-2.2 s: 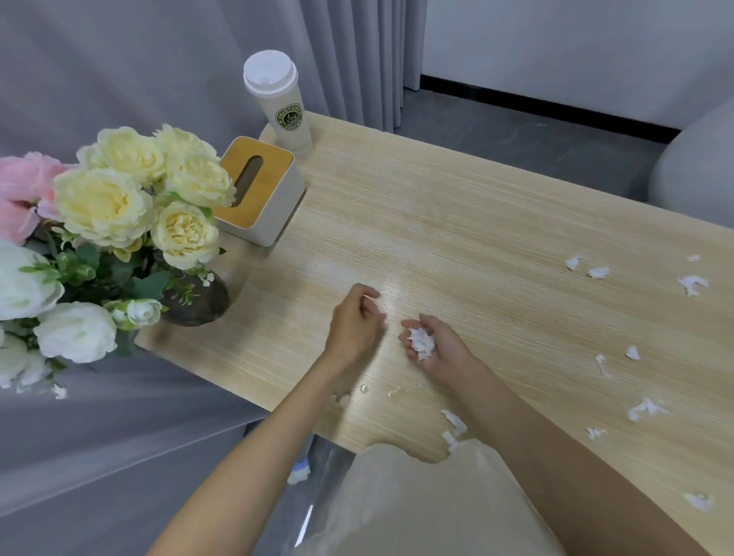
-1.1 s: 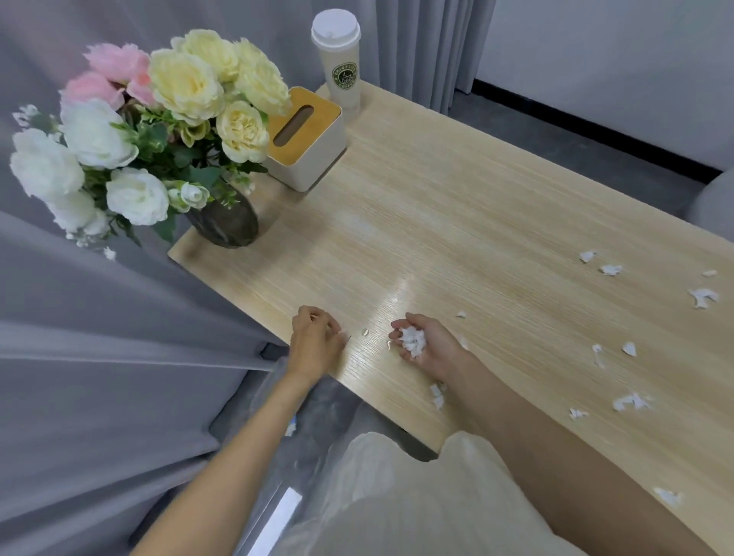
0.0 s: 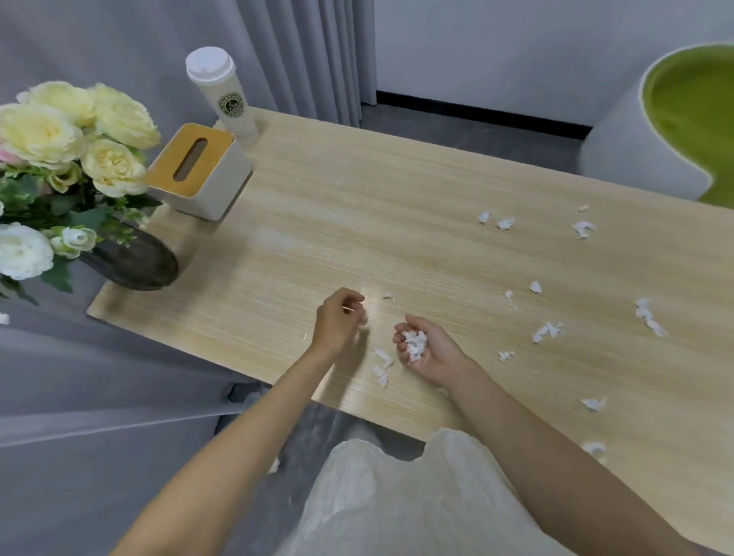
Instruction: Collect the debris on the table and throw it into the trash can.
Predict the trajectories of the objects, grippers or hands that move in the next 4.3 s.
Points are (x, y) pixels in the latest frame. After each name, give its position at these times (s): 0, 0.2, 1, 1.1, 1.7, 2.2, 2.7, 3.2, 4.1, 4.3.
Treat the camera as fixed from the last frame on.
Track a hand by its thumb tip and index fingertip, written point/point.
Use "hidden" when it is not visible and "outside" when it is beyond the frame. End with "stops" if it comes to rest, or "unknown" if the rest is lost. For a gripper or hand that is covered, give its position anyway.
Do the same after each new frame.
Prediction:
handful of white paper scraps: (415, 344) (438, 350) (440, 353) (432, 353) (425, 362) (437, 365) (466, 365) (515, 381) (563, 449) (578, 454)
torn white paper scrap: (383, 366) (383, 366) (383, 366) (383, 366) (383, 362) (396, 345) hidden hidden hidden hidden
left hand: (359, 312)/(363, 302) (385, 290)/(385, 282) (389, 324)/(390, 327) (405, 331)/(407, 332) (384, 378)/(373, 352) (388, 346)/(390, 349) (414, 350)/(435, 338) (450, 390)/(453, 385) (512, 356)/(512, 359) (595, 439)/(597, 437)
right hand: (403, 317)/(396, 329) (427, 323)/(420, 334) (431, 330)/(422, 337) (426, 331)/(418, 337) (416, 335)/(404, 348) (433, 338)/(418, 350) (465, 336)/(445, 344) (520, 357)/(498, 353) (580, 431)/(562, 422) (588, 423)/(573, 413)

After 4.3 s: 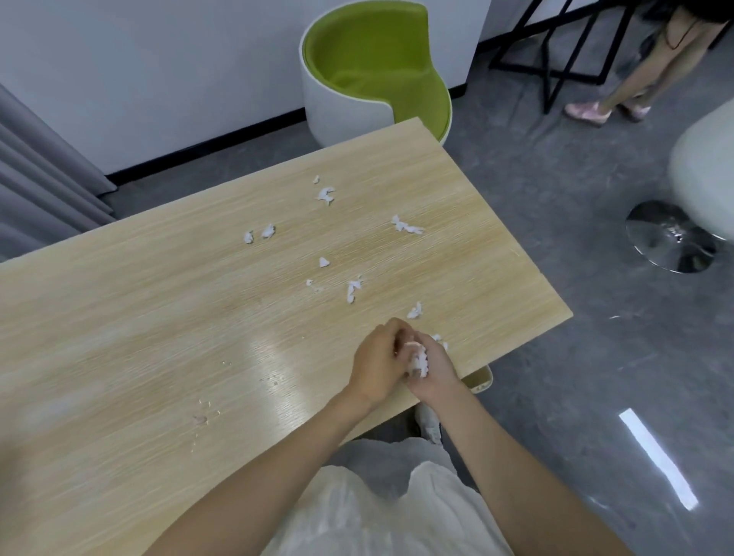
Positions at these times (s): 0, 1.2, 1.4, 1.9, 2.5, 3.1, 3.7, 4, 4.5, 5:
handful of white paper scraps: (419, 360) (502, 329) (503, 324) (486, 316) (419, 308) (402, 294) (424, 298) (404, 292) (355, 276) (341, 270)
crumpled white paper scrap: (414, 311) (414, 311) (414, 311) (414, 294) hidden hidden hidden hidden hidden hidden
ragged white paper scrap: (353, 289) (353, 289) (353, 289) (353, 289) (353, 289) (356, 282) (362, 281) (375, 263) hidden hidden
left hand: (413, 344)/(413, 341) (439, 343)/(441, 344) (431, 325)/(430, 326) (418, 297)/(415, 292) (396, 296)/(394, 282) (351, 292)/(348, 286) (350, 284)/(361, 278) (372, 262)/(367, 243) (284, 251)/(287, 246) (267, 228)/(264, 231)
right hand: (410, 333)/(397, 335) (487, 309)/(486, 318) (488, 305)/(486, 315) (472, 298)/(467, 307) (394, 289)/(389, 299) (390, 278)/(381, 284) (417, 282)/(406, 285) (395, 275)/(391, 277) (339, 258)/(335, 267) (327, 255)/(320, 259)

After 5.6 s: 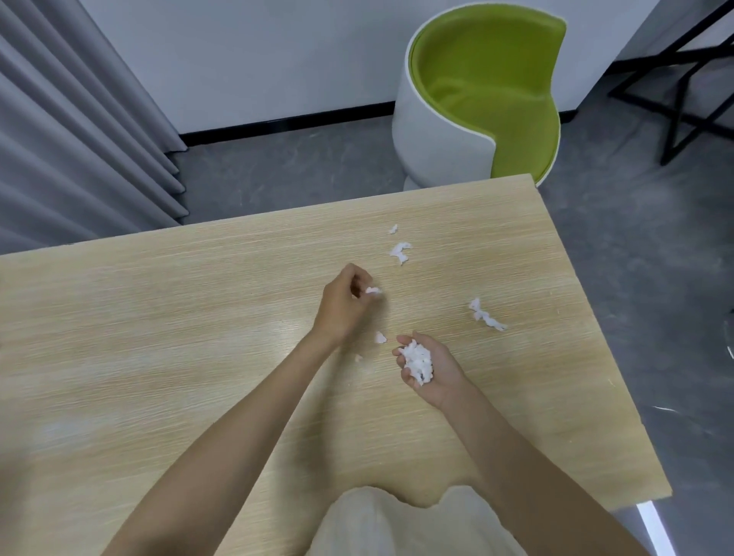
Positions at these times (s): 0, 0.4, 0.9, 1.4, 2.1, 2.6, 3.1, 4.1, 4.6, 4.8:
handful of white paper scraps: (417, 361) (430, 373) (443, 383) (466, 376) (540, 370) (516, 359) (490, 336) (466, 321) (458, 360) (450, 368)
jagged white paper scrap: (400, 252) (400, 252) (400, 252) (400, 252) (400, 252) (400, 252) (401, 247) (459, 277) hidden hidden
left hand: (373, 293)/(370, 286) (420, 353)/(424, 355) (394, 335)/(391, 338) (458, 330)/(462, 334) (487, 315)/(487, 312) (515, 355)/(527, 347) (405, 253)/(390, 245) (453, 281)/(456, 279) (460, 351)/(462, 341) (369, 359)/(369, 356)
right hand: (408, 335)/(397, 341) (414, 341)/(405, 347) (435, 356)/(422, 362) (454, 341)/(448, 351) (531, 342)/(522, 348) (489, 326)/(488, 336) (473, 314)/(468, 321) (447, 299)/(446, 307) (432, 336)/(428, 344) (430, 345)/(425, 354)

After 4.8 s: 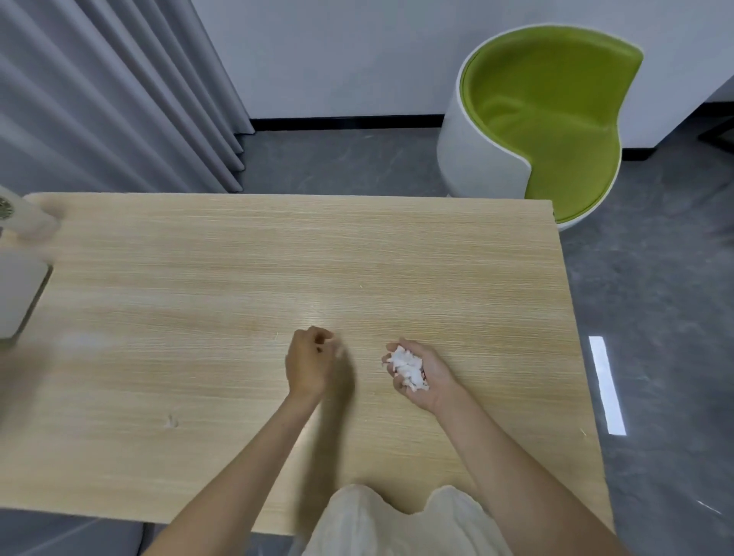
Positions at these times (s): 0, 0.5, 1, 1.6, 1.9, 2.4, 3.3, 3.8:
handful of white paper scraps: (407, 368) (413, 375) (439, 388) (417, 385) (412, 387) (376, 400) (200, 470) (207, 478)
left hand: (335, 342)/(336, 339) (329, 335)/(328, 338) (379, 369)/(386, 368) (330, 355)/(322, 348) (328, 355)/(334, 352) (355, 393)/(356, 392) (144, 433)/(140, 433) (159, 410)/(157, 418)
right hand: (394, 342)/(386, 349) (402, 348)/(393, 357) (429, 360)/(419, 366) (405, 358)/(396, 366) (400, 361)/(390, 368) (360, 375)/(354, 387) (187, 442)/(171, 456) (197, 448)/(185, 457)

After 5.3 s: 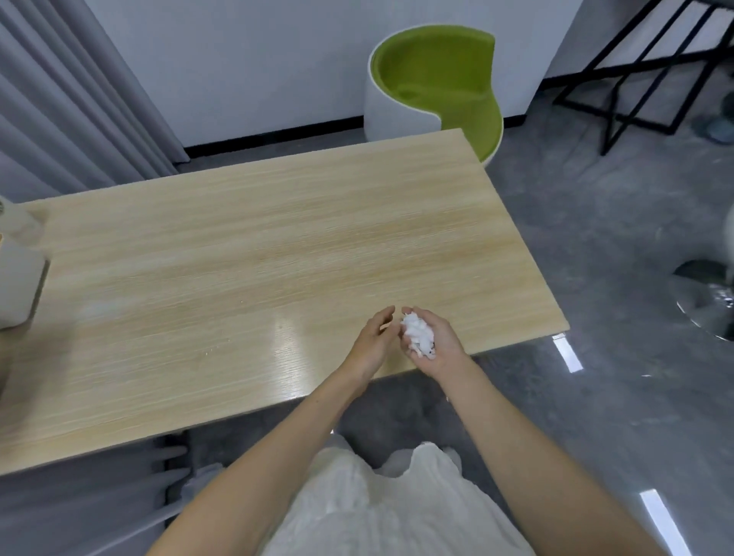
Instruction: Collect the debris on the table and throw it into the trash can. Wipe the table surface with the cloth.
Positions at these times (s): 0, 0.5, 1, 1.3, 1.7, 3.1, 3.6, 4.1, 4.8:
handful of white paper scraps: (419, 334) (587, 377) (560, 412) (511, 415) (488, 400) hidden hidden hidden hidden
left hand: (399, 320)/(395, 306) (590, 366)/(582, 353) (563, 400)/(569, 396) (508, 405)/(514, 403) (487, 394)/(489, 392) (570, 407)/(561, 398) (476, 339)/(469, 309) (265, 368)/(252, 334) (84, 555)/(36, 544)
right hand: (409, 309)/(402, 313) (581, 349)/(581, 350) (559, 394)/(554, 393) (511, 397)/(505, 401) (492, 393)/(485, 388) (607, 417)/(592, 415) (546, 353)/(547, 325) (344, 366)/(342, 328) (132, 496)/(113, 468)

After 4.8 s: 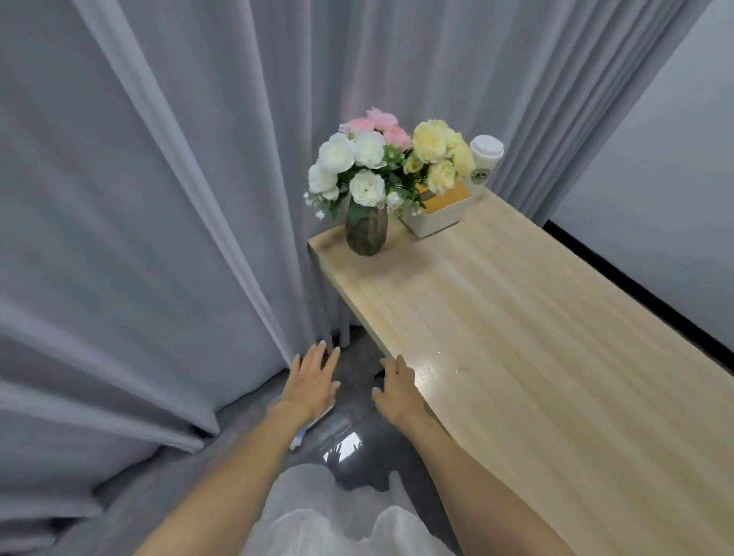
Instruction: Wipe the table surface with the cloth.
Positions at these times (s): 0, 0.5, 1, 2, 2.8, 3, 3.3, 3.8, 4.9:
white and blue cloth: (297, 439) (297, 439) (285, 434) (285, 410) (406, 397) (448, 413) (543, 477) outside outside
left hand: (335, 376)/(333, 342) (288, 434)/(280, 412) (277, 452)/(268, 442) (259, 437)/(254, 401) (396, 404)/(381, 401) (461, 422)/(447, 417) (595, 518)/(570, 498) outside outside
right hand: (377, 387)/(383, 359) (315, 433)/(316, 407) (290, 443)/(288, 438) (273, 406)/(273, 401) (429, 375)/(420, 386) (492, 422)/(483, 417) (631, 508)/(570, 492) outside outside

